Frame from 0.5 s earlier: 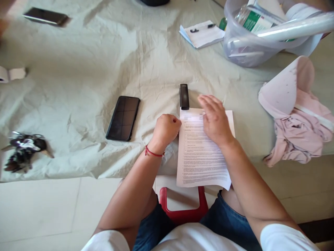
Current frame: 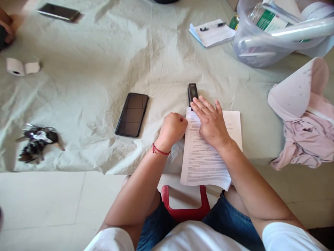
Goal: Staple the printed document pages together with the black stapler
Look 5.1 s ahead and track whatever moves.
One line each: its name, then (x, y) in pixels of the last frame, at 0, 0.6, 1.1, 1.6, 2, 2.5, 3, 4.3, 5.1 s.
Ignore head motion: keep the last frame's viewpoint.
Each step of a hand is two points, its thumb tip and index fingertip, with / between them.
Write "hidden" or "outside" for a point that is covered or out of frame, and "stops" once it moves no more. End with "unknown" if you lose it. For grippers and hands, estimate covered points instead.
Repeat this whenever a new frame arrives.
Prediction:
stack of printed pages: (211, 148) (211, 149) (211, 149) (210, 149) (209, 150) (210, 151) (211, 151) (200, 133) (210, 125)
left hand: (183, 123)/(183, 128) (186, 122)/(184, 129) (184, 122)/(187, 128) (184, 123)/(186, 130) (182, 125)/(184, 131) (183, 125)/(183, 131) (182, 125)/(186, 131) (171, 107)/(171, 110) unknown
right hand: (204, 117)/(187, 103) (202, 118)/(188, 105) (203, 119)/(187, 105) (202, 116)/(188, 102) (203, 117)/(190, 104) (200, 119)/(187, 106) (201, 122)/(187, 109) (231, 109)/(229, 107) (227, 112)/(227, 113)

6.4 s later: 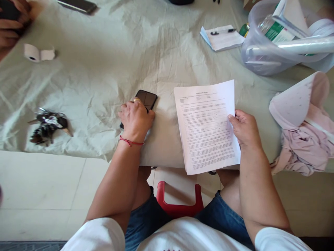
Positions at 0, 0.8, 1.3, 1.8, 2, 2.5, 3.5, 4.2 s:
left hand: (149, 112)/(140, 103) (130, 103)/(127, 97) (114, 133)/(112, 125) (135, 119)/(134, 111) (127, 106)/(117, 92) (121, 120)/(108, 110) (132, 121)/(130, 113) (132, 121)/(126, 111)
right hand: (226, 115)/(226, 118) (230, 116)/(230, 118) (231, 118)/(231, 120) (229, 118)/(230, 120) (230, 118)/(229, 120) (230, 118)/(230, 120) stops

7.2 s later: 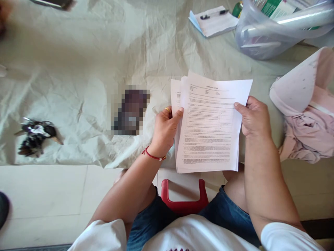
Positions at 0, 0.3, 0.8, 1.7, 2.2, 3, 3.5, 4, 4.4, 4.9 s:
left hand: (186, 105)/(182, 113) (184, 106)/(182, 116) (183, 112)/(172, 104) (181, 115)/(181, 114) (183, 102)/(181, 117) (181, 109)/(183, 115) (182, 110)/(184, 115) (182, 110)/(184, 115) (183, 109)/(183, 115) (187, 109)/(180, 117)
right hand: (229, 102)/(235, 101) (238, 101)/(239, 98) (243, 99)/(244, 95) (238, 98)/(240, 96) (238, 99)/(239, 96) (236, 100)/(236, 98) stops

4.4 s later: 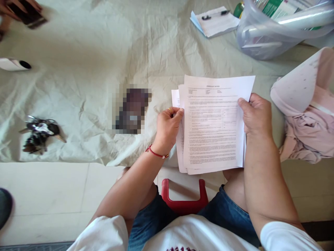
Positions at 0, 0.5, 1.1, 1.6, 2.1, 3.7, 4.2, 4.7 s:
stack of printed pages: (213, 123) (214, 125) (210, 125) (215, 124) (223, 118) hidden (213, 123) (213, 123)
left hand: (184, 109)/(184, 114) (188, 108)/(181, 116) (182, 105)/(177, 113) stops
right hand: (236, 99)/(237, 99) (236, 98)/(237, 100) (233, 99)/(237, 102) (240, 96)/(240, 99) (260, 95)/(258, 92) unknown

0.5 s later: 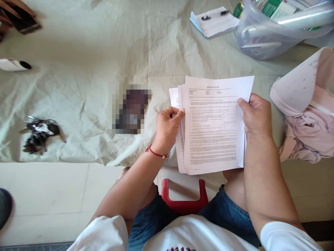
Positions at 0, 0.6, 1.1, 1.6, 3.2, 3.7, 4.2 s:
stack of printed pages: (213, 125) (209, 125) (214, 124) (223, 118) hidden (213, 123) (213, 123)
left hand: (187, 108)/(181, 116) (182, 105)/(177, 113) (179, 108)/(175, 114) (180, 108)/(175, 112) unknown
right hand: (236, 98)/(237, 100) (233, 99)/(237, 102) (240, 96)/(240, 99) (260, 95)/(258, 91) unknown

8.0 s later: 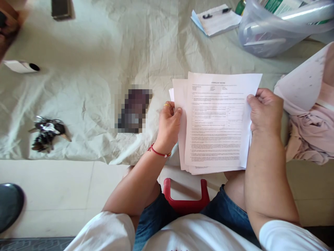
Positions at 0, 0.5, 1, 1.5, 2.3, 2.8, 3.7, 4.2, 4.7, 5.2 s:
stack of printed pages: (217, 123) (216, 122) (215, 121) (213, 123) (219, 119) (216, 122) (213, 132) (212, 136) (212, 134) (211, 177)
left hand: (182, 108)/(178, 109) (183, 112)/(180, 107) (185, 106)/(185, 111) (182, 105)/(179, 111) (179, 108)/(177, 108) (180, 108)/(177, 108) (181, 109)/(179, 111) (183, 108)/(184, 110) (184, 97)/(180, 101) (199, 179)/(195, 170)
right hand: (247, 98)/(246, 96) (247, 96)/(247, 93) (245, 96)/(245, 93) (243, 98)/(243, 96) (252, 95)/(251, 91) (247, 96)/(246, 93) (236, 100)/(238, 102) (240, 110)/(243, 111) (238, 109)/(240, 111) (237, 141)/(235, 138)

